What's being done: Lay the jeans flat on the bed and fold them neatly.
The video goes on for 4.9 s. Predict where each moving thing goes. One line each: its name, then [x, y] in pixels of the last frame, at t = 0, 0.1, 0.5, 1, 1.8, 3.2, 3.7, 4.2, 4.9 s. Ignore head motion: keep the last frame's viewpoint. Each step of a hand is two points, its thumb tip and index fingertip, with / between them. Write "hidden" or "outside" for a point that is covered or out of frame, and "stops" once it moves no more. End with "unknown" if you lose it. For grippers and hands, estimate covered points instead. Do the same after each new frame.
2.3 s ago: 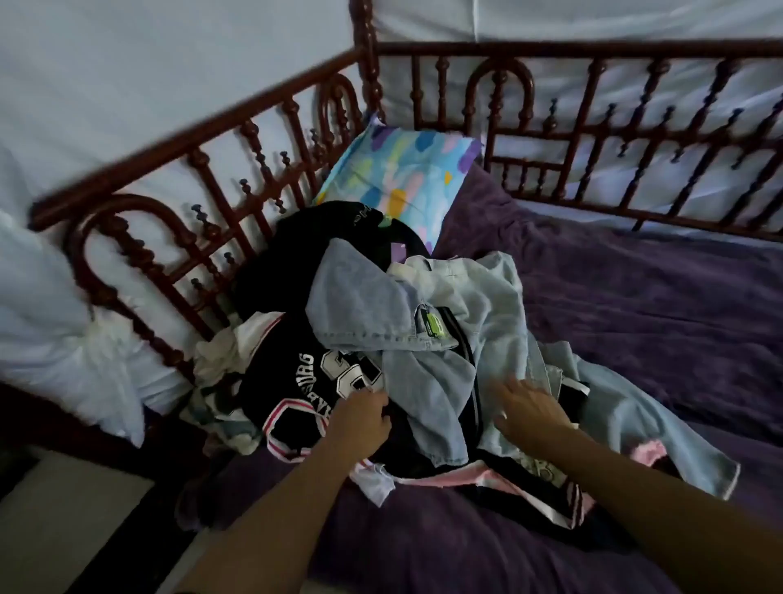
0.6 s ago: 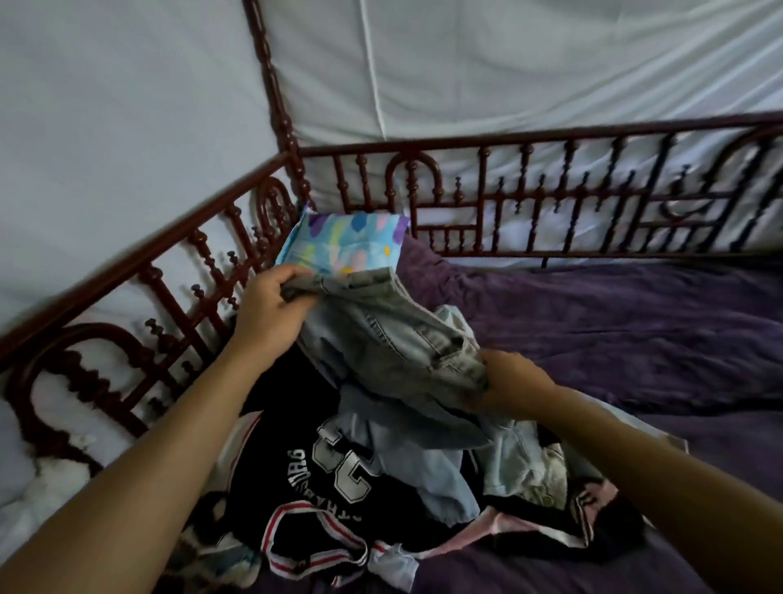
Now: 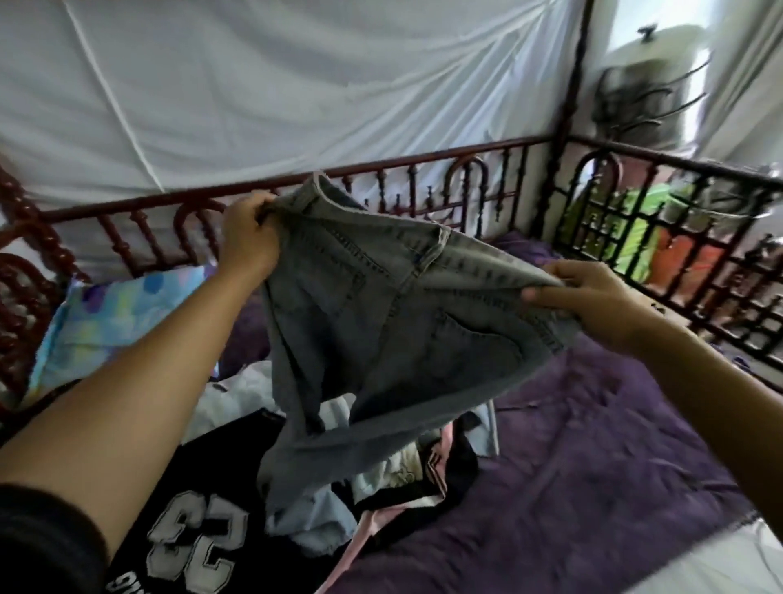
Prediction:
light blue jeans: [391, 349] [438, 341] [579, 392] [647, 412] [593, 441] [507, 407] [528, 413] [541, 417] [532, 427]
left hand: [274, 213]/[285, 212] [339, 203]/[346, 214] [543, 280]/[544, 287] [637, 320]/[640, 324] [513, 434]/[511, 437] [380, 392]/[379, 401] [463, 522]/[457, 508] [483, 580]/[470, 573] [432, 541]/[432, 533]
right hand: [520, 301]/[529, 297] [587, 294]/[582, 292] [699, 349]/[721, 369] [752, 392]/[765, 402] [594, 381]/[584, 378] [458, 360]/[458, 358] [522, 479]/[526, 477] [566, 535]/[564, 538] [522, 486]/[515, 480]

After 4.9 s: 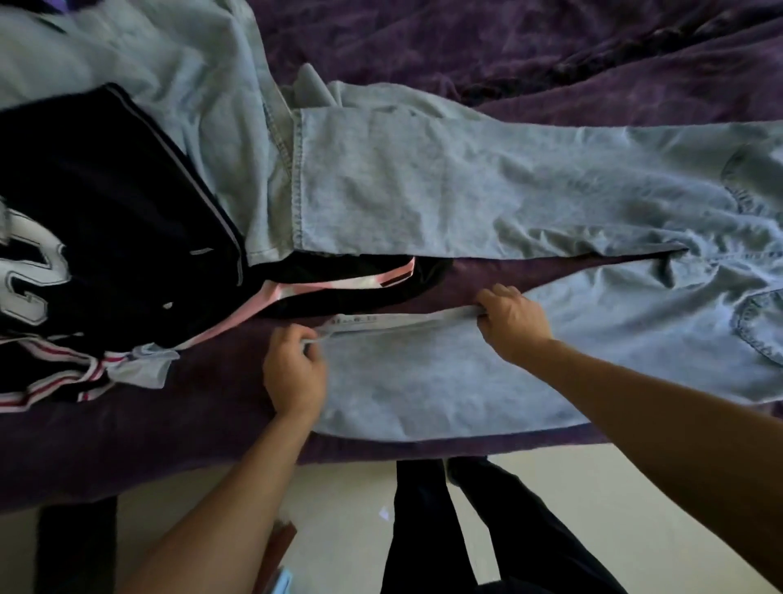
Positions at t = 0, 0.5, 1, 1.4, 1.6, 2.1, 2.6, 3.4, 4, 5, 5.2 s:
light blue jeans: [551, 239] [570, 264] [554, 269] [605, 257] [594, 204] [611, 214] [606, 190] [506, 187] [502, 187] [567, 161] [631, 165]
left hand: [311, 350]/[315, 339] [443, 352]/[445, 343] [669, 404]/[672, 382] [695, 342]/[687, 353] [690, 224]/[679, 232] [618, 146]/[607, 153] [552, 211]/[542, 206] [354, 349]/[359, 311] [284, 160]/[296, 157] [377, 88]/[363, 85] [520, 110]/[504, 107]
right hand: [483, 313]/[480, 300] [587, 337]/[577, 313] outside outside outside outside outside [547, 190]/[535, 186] [536, 127]/[539, 130] [525, 224]/[530, 195] [575, 226]/[581, 196]

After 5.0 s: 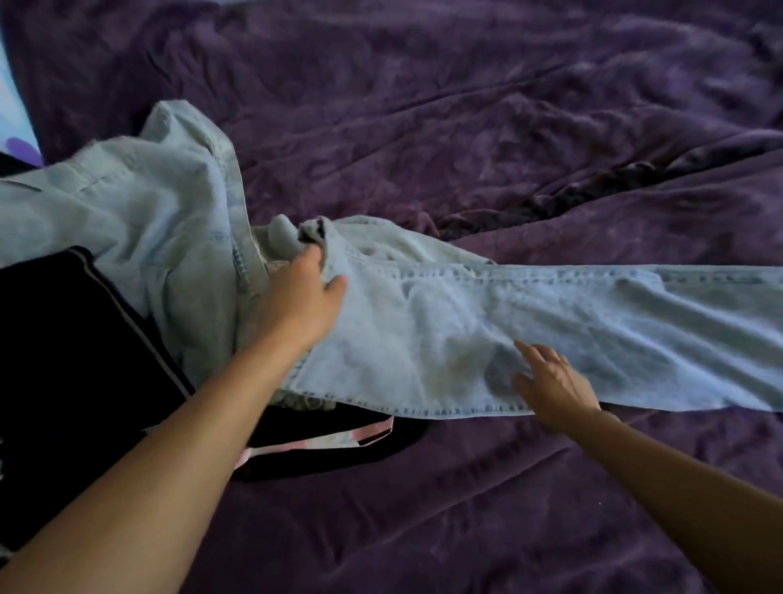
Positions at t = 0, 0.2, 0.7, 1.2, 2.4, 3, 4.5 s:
light blue jeans: [551, 331] [621, 334] [648, 346] [655, 342] [573, 337] [481, 342] outside
left hand: [342, 272]/[328, 266] [496, 285]/[480, 276] [579, 411]/[567, 387] [685, 400]/[669, 365] [568, 390]/[567, 376] [392, 356]/[386, 346] outside
right hand: [513, 375]/[516, 338] [566, 381]/[570, 344] [744, 370]/[736, 351] outside [686, 321]/[703, 309] [463, 343]/[454, 333] outside

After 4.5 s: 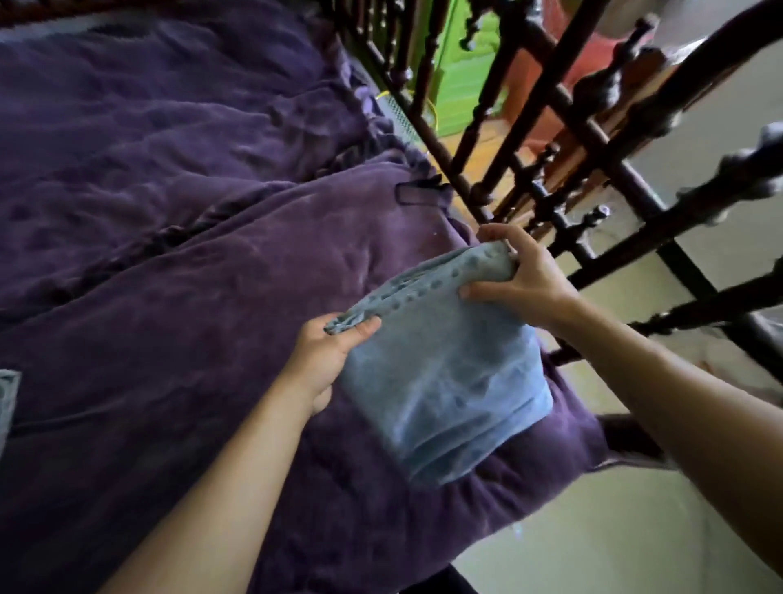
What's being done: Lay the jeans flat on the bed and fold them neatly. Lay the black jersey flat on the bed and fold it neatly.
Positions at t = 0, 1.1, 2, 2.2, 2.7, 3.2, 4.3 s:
light blue jeans: [443, 365] [463, 355] stops
left hand: [379, 326]/[374, 329] [380, 479]/[372, 464] outside outside outside unknown
right hand: [460, 293]/[476, 231] [445, 384]/[438, 361] outside outside outside outside outside

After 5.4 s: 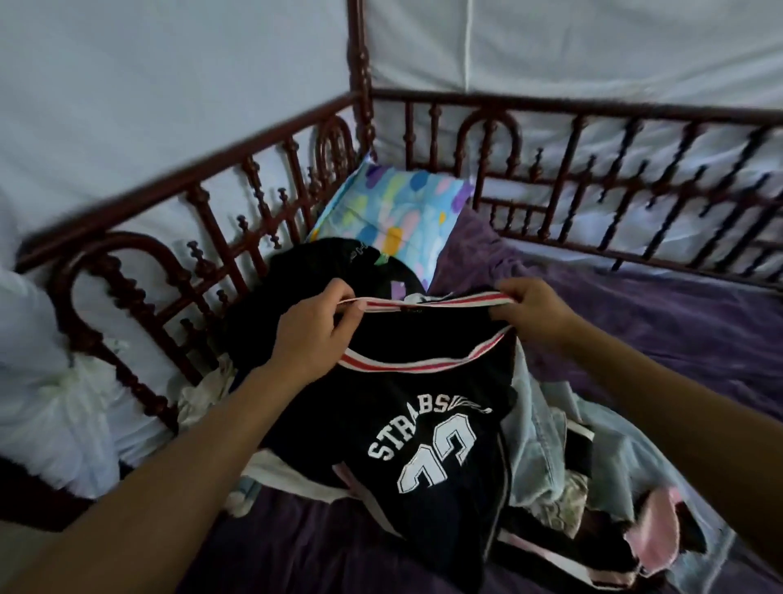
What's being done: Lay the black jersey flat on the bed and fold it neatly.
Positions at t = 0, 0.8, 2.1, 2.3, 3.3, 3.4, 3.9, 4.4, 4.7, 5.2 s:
black number 23 jersey: [428, 447] outside outside outside outside outside outside outside outside outside
left hand: [361, 300]/[353, 303] [590, 339]/[576, 272] outside outside [679, 504]/[669, 476] [710, 544]/[702, 517] outside outside outside [660, 502]/[644, 499]
right hand: [493, 317]/[498, 318] outside outside outside outside outside outside outside outside outside

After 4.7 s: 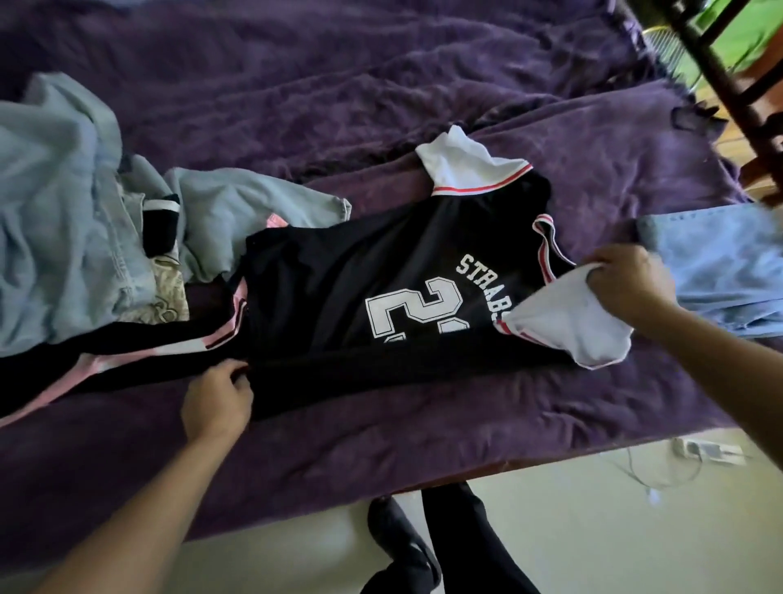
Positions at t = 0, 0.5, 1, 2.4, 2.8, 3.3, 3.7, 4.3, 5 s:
black number 23 jersey: [410, 306] [422, 267] [421, 280] [358, 277] [361, 287] [302, 275] [317, 292] [345, 293] [697, 143]
left hand: [240, 377]/[245, 362] [231, 239]/[225, 244] [364, 263]/[359, 250] [334, 275]/[329, 264] [378, 300]/[381, 277] [207, 310]/[213, 299] [276, 248]/[252, 224] [321, 278]/[319, 256] [717, 115]/[695, 91]
right hand: [594, 276]/[578, 265] [471, 97]/[475, 98] [450, 150]/[461, 146] [388, 241]/[392, 236] [440, 255]/[454, 249] [258, 297]/[269, 271] [324, 237]/[338, 199] [371, 260]/[363, 222] outside

